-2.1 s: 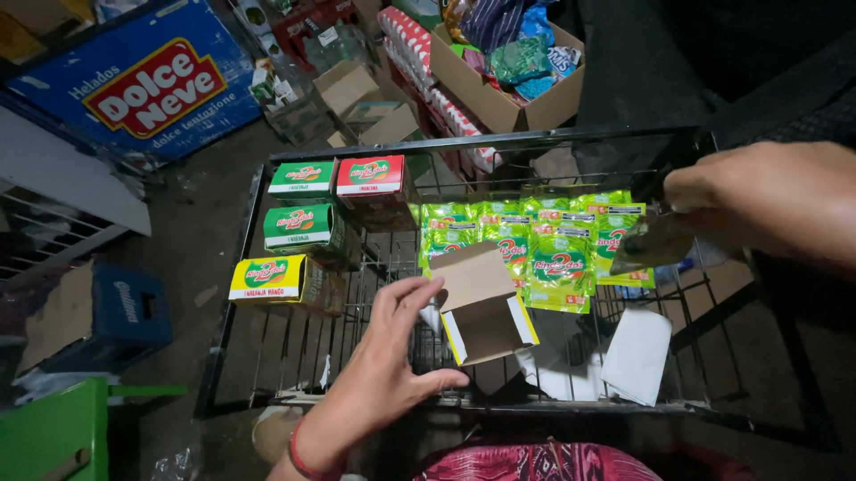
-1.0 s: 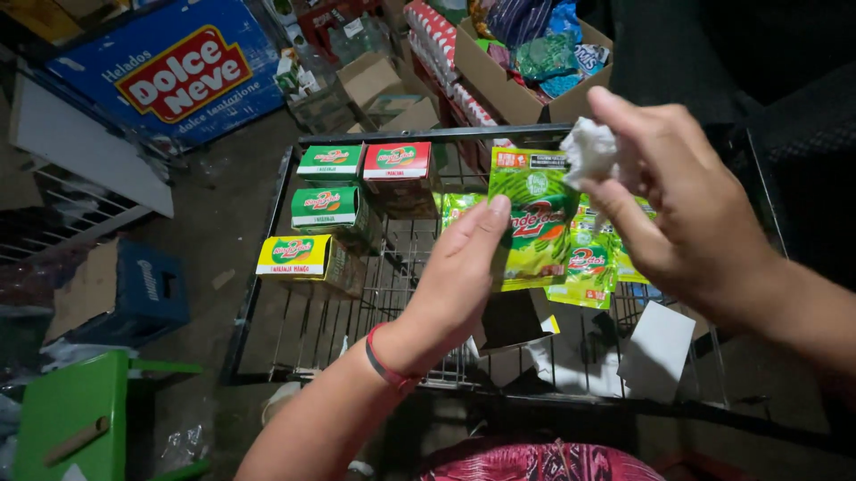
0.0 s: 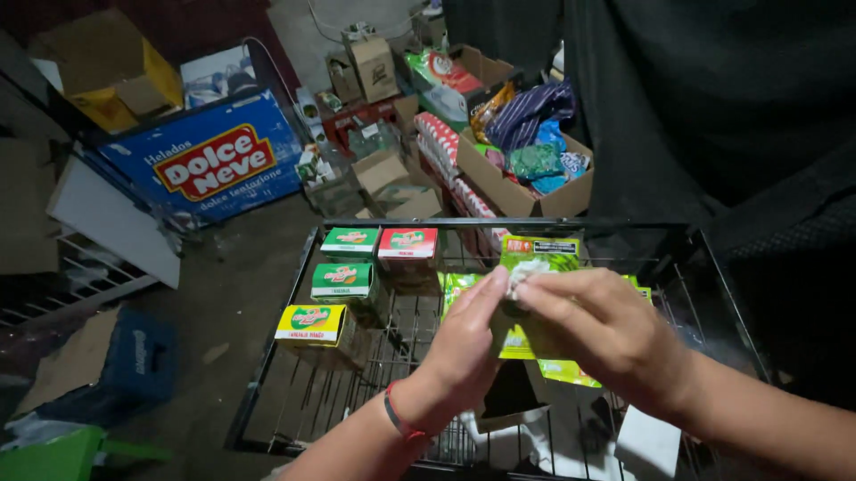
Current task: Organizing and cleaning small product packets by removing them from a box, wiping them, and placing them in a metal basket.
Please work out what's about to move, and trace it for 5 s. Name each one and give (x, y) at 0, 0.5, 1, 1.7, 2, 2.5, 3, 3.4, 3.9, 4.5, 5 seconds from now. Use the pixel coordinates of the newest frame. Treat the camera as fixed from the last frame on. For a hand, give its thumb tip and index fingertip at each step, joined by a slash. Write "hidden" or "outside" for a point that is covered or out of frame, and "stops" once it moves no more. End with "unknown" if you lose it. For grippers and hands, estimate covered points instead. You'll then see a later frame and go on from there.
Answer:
white crumpled tissue: (527, 277) (530, 270) (572, 270) (573, 241) (562, 290) (573, 236) (538, 287) (595, 275) (672, 170) (554, 291) (556, 273)
green drink mix packet: (538, 294) (550, 280) (545, 293) (547, 290) (545, 279) (549, 288) (545, 283) (534, 262) (571, 245) (563, 244) (563, 246)
left hand: (505, 276)/(534, 272) (513, 273)/(524, 292) (514, 277)/(534, 294) (521, 275)/(548, 283) (515, 269)/(526, 292) (528, 277)/(551, 283) (518, 270)/(515, 295) (532, 271)/(507, 226) (542, 245)/(565, 242) (536, 242)/(562, 252) (537, 247)/(557, 259)
right hand: (544, 322)/(524, 291) (532, 299)/(523, 250) (579, 304)/(574, 276) (585, 272)/(580, 238) (573, 338)/(556, 296) (585, 262)/(581, 234) (537, 360)/(536, 301) (609, 318)/(596, 290) (647, 209)/(677, 169) (577, 342)/(544, 316) (574, 314)/(550, 293)

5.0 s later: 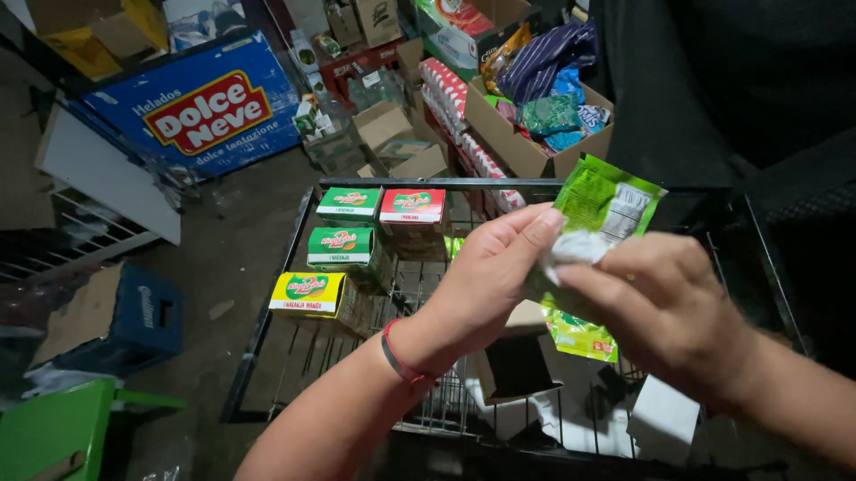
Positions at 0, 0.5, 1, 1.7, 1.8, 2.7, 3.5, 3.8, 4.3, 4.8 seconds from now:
white crumpled tissue: (578, 251) (660, 202) hidden hidden hidden hidden hidden hidden hidden hidden
open yellow carton: (518, 361) (518, 361) (518, 361) (520, 344) (510, 338) (510, 343) (506, 338) (512, 338) (510, 366) (510, 366)
green drink mix packet: (598, 224) (586, 216) (615, 284) (529, 352) (525, 362) (528, 389) (507, 381) stops
green drink mix packet: (646, 302) (646, 302) (646, 302) (646, 302) (646, 302) (646, 302) (649, 277) (651, 275) (657, 265) (585, 229)
left hand: (558, 221)/(580, 235) (542, 219)/(564, 205) (597, 361)/(603, 290) (510, 361)/(503, 343) (500, 369)/(504, 350) (487, 374)/(483, 379) (470, 353)/(493, 370) (471, 359)/(502, 360) (548, 307)/(564, 286) (562, 241)/(540, 279)
right hand: (596, 298)/(570, 274) (675, 236)/(658, 222) (631, 275)/(609, 283) (532, 346)/(562, 329) (522, 356)/(553, 337) (551, 407)/(561, 395) (636, 339)/(631, 292) (657, 314)/(645, 304) (674, 295)/(699, 280) (591, 343)/(576, 268)

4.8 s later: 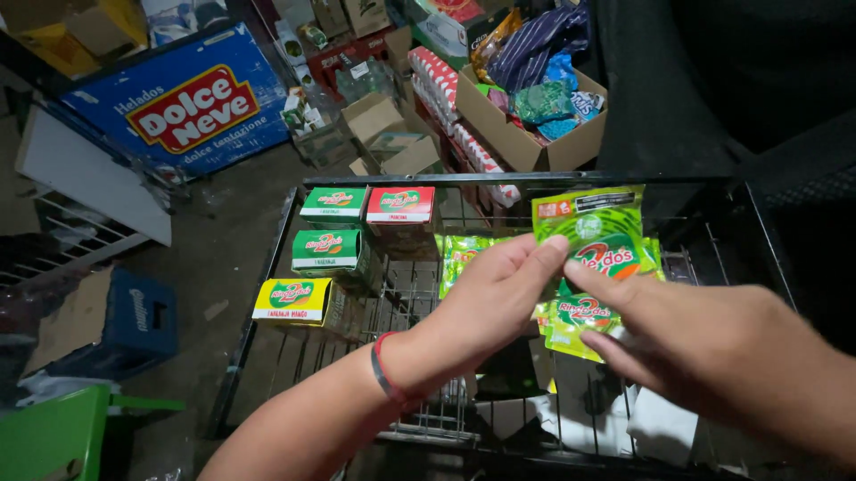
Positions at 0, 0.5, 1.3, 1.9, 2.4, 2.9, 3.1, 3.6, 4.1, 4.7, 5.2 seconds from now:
white crumpled tissue: hidden (576, 198) (643, 186) (651, 198) (608, 284) (752, 236) (663, 180) (596, 214) (557, 290) (672, 367) (604, 401)
open yellow carton: (512, 370) (512, 370) (512, 370) (512, 370) (512, 370) (512, 370) (512, 370) (512, 370) (512, 370) (512, 370) (501, 352)
green drink mix packet: (593, 243) (589, 222) (593, 289) (592, 288) (612, 269) (638, 299) (617, 271) (625, 249) (574, 247) (650, 305) (533, 379)
left hand: (562, 241)/(540, 282) (558, 238)/(589, 244) (573, 250)/(596, 262) (562, 237)/(586, 249) (572, 238)/(576, 266) (602, 255)/(617, 278) (580, 227)/(618, 232) (565, 224)/(595, 226) (533, 212)/(568, 211) (628, 380)/(641, 293) (490, 404)/(480, 374)
right hand: (595, 348)/(578, 272) (575, 317)/(551, 251) (551, 379)/(597, 223) (544, 381)/(608, 230) (640, 393)/(584, 326) (670, 233)/(659, 181) (710, 205)/(697, 175) (568, 326)/(572, 244) (591, 362)/(561, 308) (636, 277)/(598, 275) (553, 360)/(523, 352)

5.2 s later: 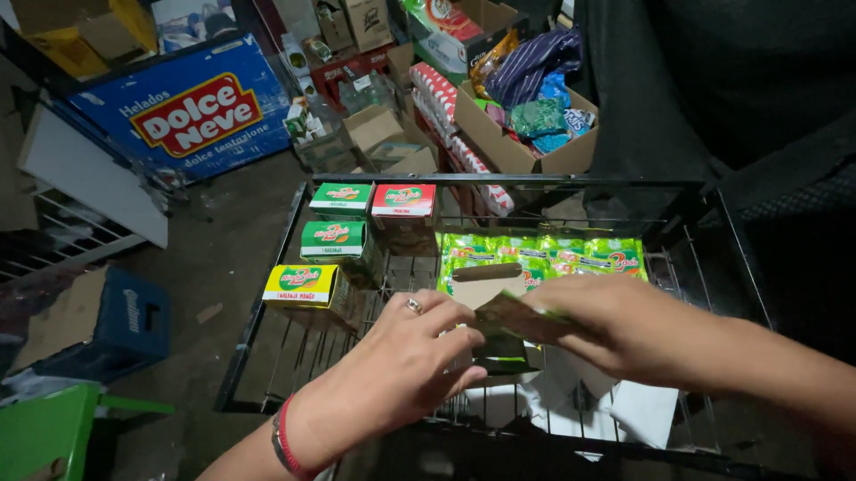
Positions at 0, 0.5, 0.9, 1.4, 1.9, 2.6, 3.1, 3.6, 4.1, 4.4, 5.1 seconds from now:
white crumpled tissue: (588, 369) hidden hidden hidden hidden (632, 323) (629, 321) (676, 297) (702, 275) (691, 266) (644, 293)
open yellow carton: (495, 331) (494, 331) (494, 327) (499, 330) (498, 332) (512, 358) (505, 351) (493, 355) stops
green drink mix packet: (524, 318) (501, 338) (488, 348) (486, 351) (488, 350) (489, 389) stops
green drink mix packet: (571, 314) (571, 314) (571, 314) (571, 314) (571, 314) (571, 314) (573, 310) (599, 262) (599, 249) (600, 252) (560, 192)
green drink mix packet: hidden hidden hidden hidden hidden hidden hidden hidden (625, 233) (616, 256) (601, 289)
left hand: (484, 375)/(476, 346) (461, 372)/(465, 365) (461, 362)/(452, 367) (470, 363)/(453, 361) (463, 360)/(456, 353) (487, 426)/(500, 338) (494, 378)/(482, 384) (458, 379)/(485, 369) (522, 291)/(522, 233) (581, 240)/(546, 244) (543, 184)/(539, 178)
right hand: (543, 333)/(516, 327) (554, 344)/(528, 340) (521, 352)/(517, 346) (523, 366)/(523, 362) (525, 371)/(525, 356) (586, 312)/(603, 245) (593, 299)/(605, 276) (641, 254)/(644, 252) (660, 226)/(659, 222) (647, 216)/(658, 226) (607, 265)/(628, 245)

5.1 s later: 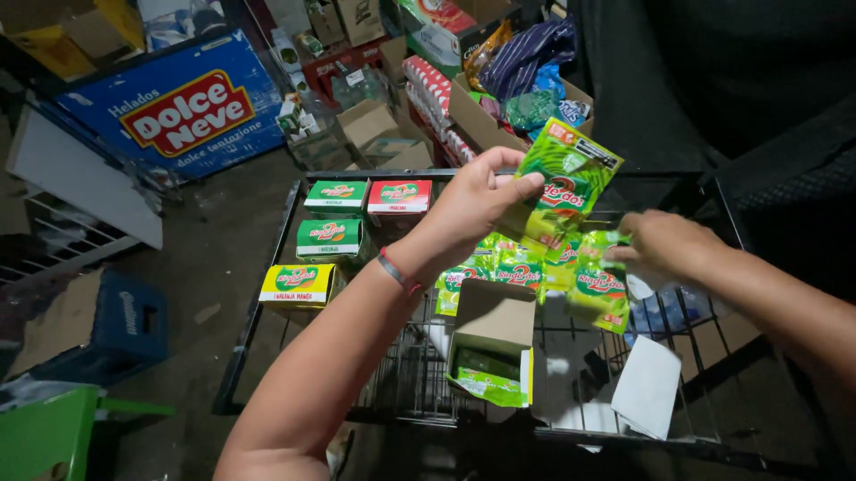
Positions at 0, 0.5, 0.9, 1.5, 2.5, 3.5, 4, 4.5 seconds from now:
white crumpled tissue: (642, 285) (564, 166) (547, 201) hidden hidden (632, 184) (639, 193) hidden
green drink mix packet: (559, 190) (552, 187) (580, 177) (556, 181) (548, 167) (561, 183) (604, 170) (567, 245)
left hand: (540, 178)/(536, 173) (550, 173)/(576, 156) (554, 176)/(579, 163) (532, 164)/(555, 168) (551, 154)/(597, 138) (566, 171)/(571, 215) (584, 218)/(596, 145) (511, 363)/(480, 336)
right hand: (605, 257)/(625, 238) (568, 191)/(560, 140) (547, 211)/(552, 146) (560, 272)/(523, 235) (561, 201)/(551, 155) (631, 152)/(621, 161) (585, 182)/(585, 176) (611, 270)/(589, 245)

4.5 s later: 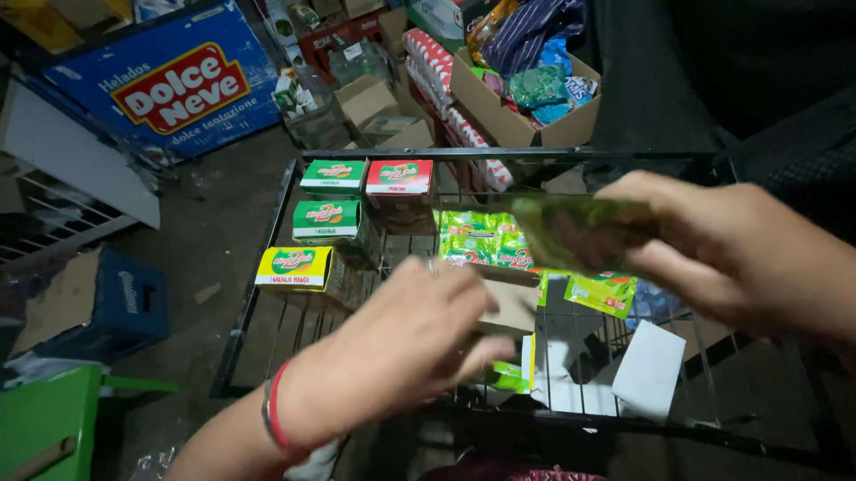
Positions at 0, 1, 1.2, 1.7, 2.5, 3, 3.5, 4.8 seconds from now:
white crumpled tissue: hidden hidden hidden hidden (535, 303) (611, 250) (676, 204) (604, 172)
open yellow carton: (506, 334) (499, 333) (497, 326) (506, 321) (488, 333) (506, 329) (492, 333) (475, 362)
green drink mix packet: (583, 232) (485, 340) hidden hidden hidden hidden hidden hidden
green drink mix packet: (602, 285) (602, 285) (602, 285) (602, 285) (601, 275) (600, 272) (622, 229) (588, 226)
left hand: (512, 351)/(481, 323) (482, 374)/(471, 385) (484, 376)/(473, 385) (487, 366)/(479, 380) (482, 359)/(484, 354) (508, 368)/(489, 371) (496, 410)/(496, 364) (595, 190)/(614, 207)
right hand: (620, 255)/(597, 229) (503, 345)/(519, 334) (506, 357)/(502, 351) (524, 363)/(505, 351) (526, 310)/(522, 319) (606, 288)/(630, 241) (649, 241)/(660, 218) (603, 186)/(607, 107)

